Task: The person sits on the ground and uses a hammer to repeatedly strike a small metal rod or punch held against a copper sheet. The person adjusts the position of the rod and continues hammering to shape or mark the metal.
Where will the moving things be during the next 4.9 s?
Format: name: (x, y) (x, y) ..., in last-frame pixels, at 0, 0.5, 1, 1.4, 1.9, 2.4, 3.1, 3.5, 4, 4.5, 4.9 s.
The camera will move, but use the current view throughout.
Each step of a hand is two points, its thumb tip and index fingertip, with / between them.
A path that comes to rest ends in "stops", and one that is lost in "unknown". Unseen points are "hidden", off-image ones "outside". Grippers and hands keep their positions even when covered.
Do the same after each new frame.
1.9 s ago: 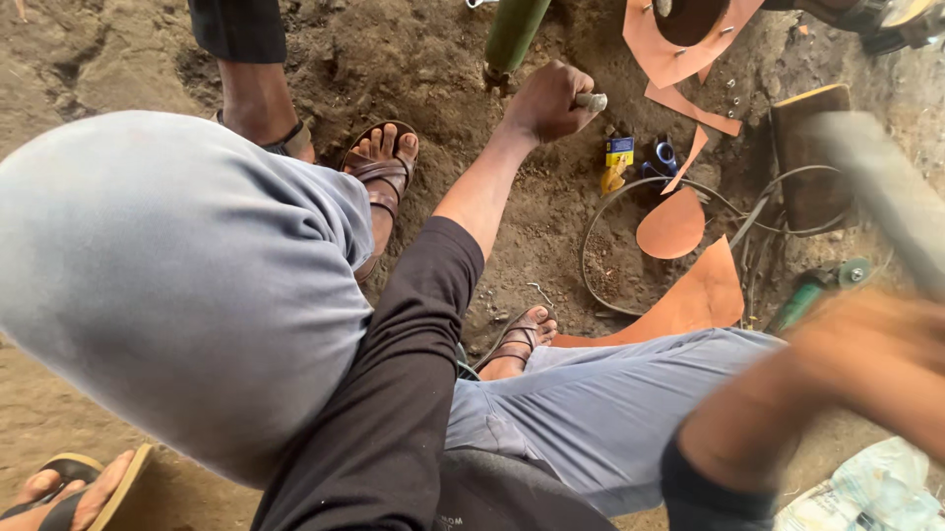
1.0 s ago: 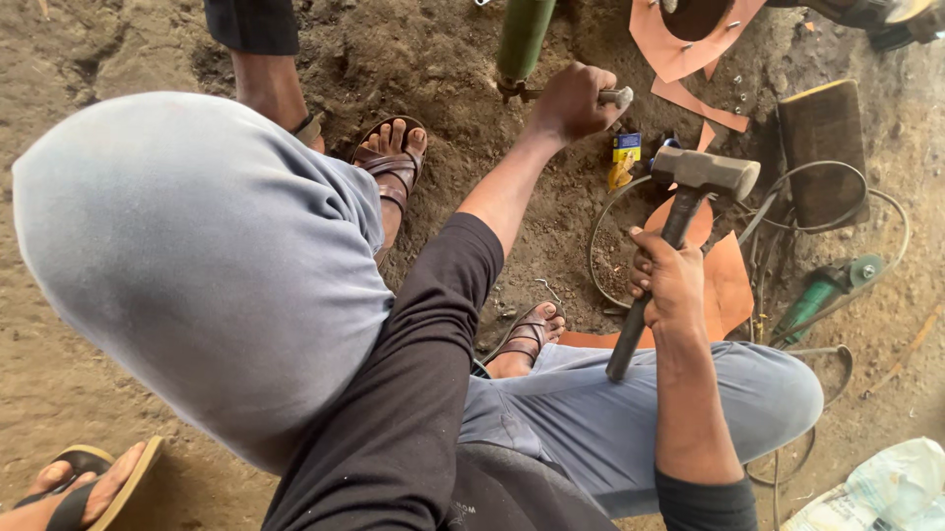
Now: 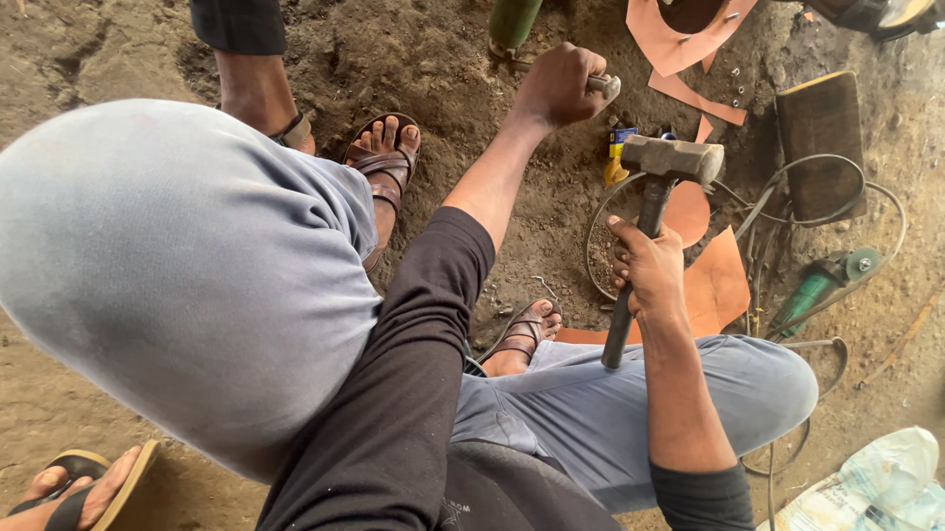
short-handled sledge hammer: (653, 209) (672, 191) (631, 160) (623, 162) (619, 161) (617, 169) (614, 179) (625, 163) (628, 145) (627, 167) (627, 180)
left hand: (611, 79)/(585, 100) (616, 89)/(582, 105) (587, 91)/(578, 108) (605, 74)/(579, 103) (602, 75)/(592, 98) (606, 71)/(588, 96) (620, 61)/(598, 86) (614, 62)/(594, 81) (601, 67)/(585, 86) (613, 65)/(587, 83) (590, 59)/(569, 77)
right hand: (612, 220)/(631, 236) (624, 198)/(635, 221) (595, 175)/(608, 200) stops

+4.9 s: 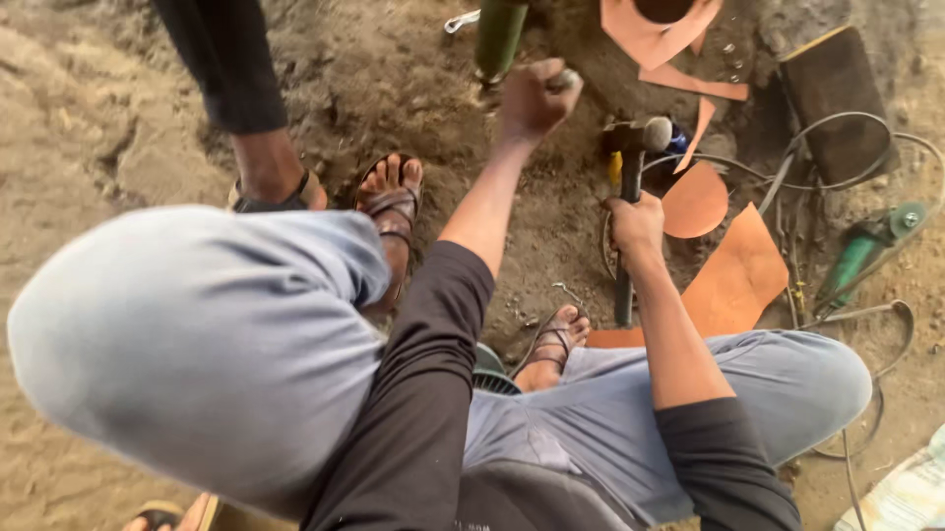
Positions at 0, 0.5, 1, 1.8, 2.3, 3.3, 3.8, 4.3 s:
short-handled sledge hammer: (631, 177) (577, 212) (577, 213) (549, 224) stops
steel chisel rod: (537, 86) (555, 78) (555, 79) (526, 107) (464, 132) (471, 143) (556, 91) (544, 85)
left hand: (573, 69)/(555, 90) (594, 65)/(577, 92) (596, 60)/(576, 88) (550, 89)/(548, 115) (489, 89)/(459, 69) (474, 74)/(482, 100) (605, 59)/(593, 93) (587, 52)/(575, 84)
right hand: (609, 199)/(613, 211) (563, 232)/(571, 243) (565, 232)/(569, 244) (550, 241)/(554, 236) (542, 240)/(545, 235) stops

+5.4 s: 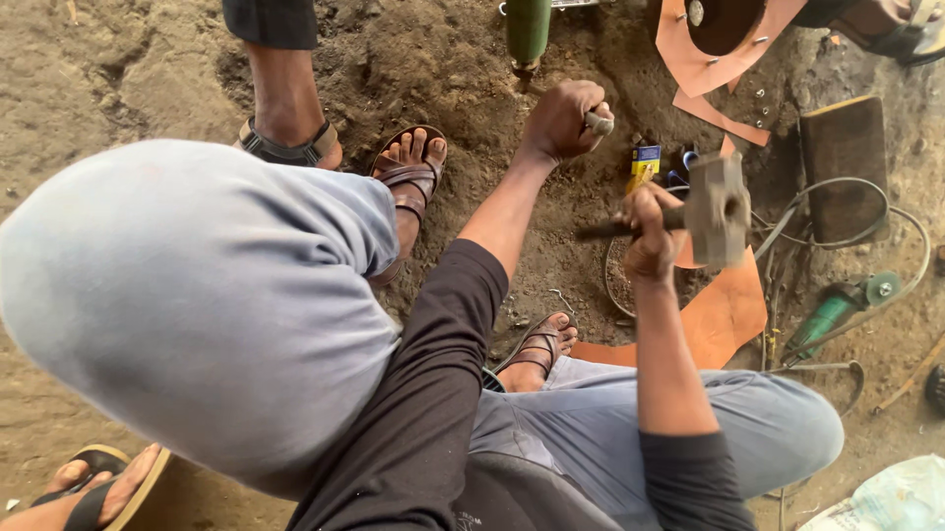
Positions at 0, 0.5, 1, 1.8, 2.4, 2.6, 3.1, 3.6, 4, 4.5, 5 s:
short-handled sledge hammer: (682, 217) (637, 193) (608, 206) (576, 225) (577, 225) (576, 225) (577, 225) (576, 226) (586, 218) (694, 177) (704, 183)
steel chisel rod: (573, 112) (554, 99) (594, 102) (582, 102) (582, 97) (583, 101) (584, 98) (578, 100) (589, 99) (591, 93) (589, 90)
left hand: (629, 93)/(593, 115) (602, 76)/(578, 103) (650, 85)/(629, 109) (636, 79)/(619, 103) (656, 70)/(614, 98) (651, 77)/(622, 103) (660, 71)/(614, 98) (645, 81)/(608, 100) (656, 70)/(631, 95) (645, 75)/(620, 97) (643, 71)/(615, 95)
right hand: (632, 190)/(627, 207) (601, 191)/(626, 166) (579, 208)/(582, 220) (552, 228)/(559, 250) (556, 232)/(562, 252) (555, 233)/(561, 253) (557, 231)/(563, 253) (554, 230)/(562, 253) (558, 219)/(568, 235) (648, 169)/(652, 196) (650, 175)/(653, 197)

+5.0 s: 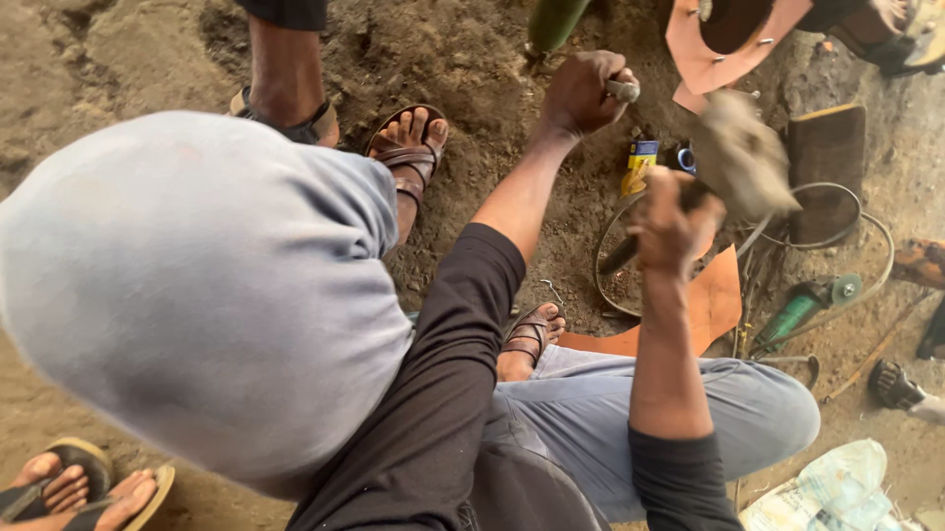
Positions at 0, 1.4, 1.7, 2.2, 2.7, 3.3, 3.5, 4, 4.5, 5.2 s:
short-handled sledge hammer: (701, 184) (687, 159) (676, 158) (664, 146) (644, 177) (625, 206) (600, 209) (636, 193) (688, 138) (714, 166)
steel chisel rod: (592, 83) (594, 75) (595, 71) (597, 68) (601, 70) (607, 79) (610, 63) (610, 57) (601, 62) (604, 73)
left hand: (648, 68)/(618, 90) (656, 57)/(620, 80) (657, 50)/(626, 76) (659, 45)/(631, 70) (657, 53)/(624, 77) (668, 59)/(649, 81) (675, 39)/(656, 63) (685, 34)/(643, 67) (658, 44)/(640, 70) (666, 34)/(656, 25)
right hand: (651, 174)/(651, 195) (641, 166)/(647, 187) (635, 166)/(640, 184) (637, 156)/(645, 171) (812, 221)/(816, 214) (596, 217)/(607, 227) (577, 225)/(590, 237) (608, 205)/(611, 210) (665, 155)/(682, 167) (675, 179)/(676, 191)

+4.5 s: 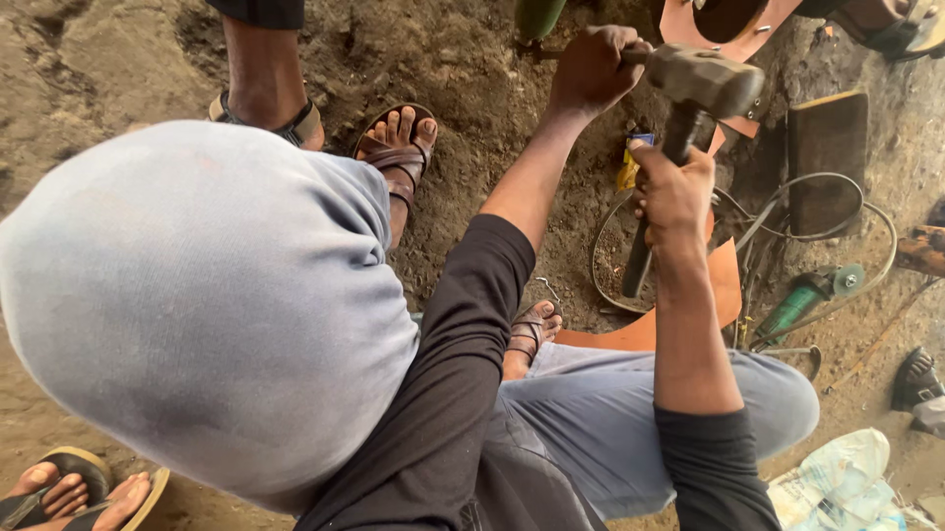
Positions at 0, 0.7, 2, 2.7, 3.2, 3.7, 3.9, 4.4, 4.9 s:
short-handled sledge hammer: (681, 133) (707, 161) (693, 152) (686, 245) (654, 244) stops
steel chisel rod: (594, 56) (597, 68) (602, 72) (595, 69) (590, 71) (600, 76) (606, 79) (593, 86) (592, 96)
left hand: (650, 37)/(633, 64) (658, 28)/(648, 19) (653, 52)/(637, 76) (647, 49)/(635, 73) (630, 60)/(628, 77) (644, 63)/(638, 79) (652, 61)/(639, 84) (635, 77)/(630, 92) (636, 88)/(625, 104)
right hand: (658, 150)/(675, 162) (669, 174)/(670, 186) (657, 169)/(666, 182) (640, 257)/(652, 274) (631, 245)/(642, 269) (628, 244)/(640, 270) (629, 244)/(642, 271) stops

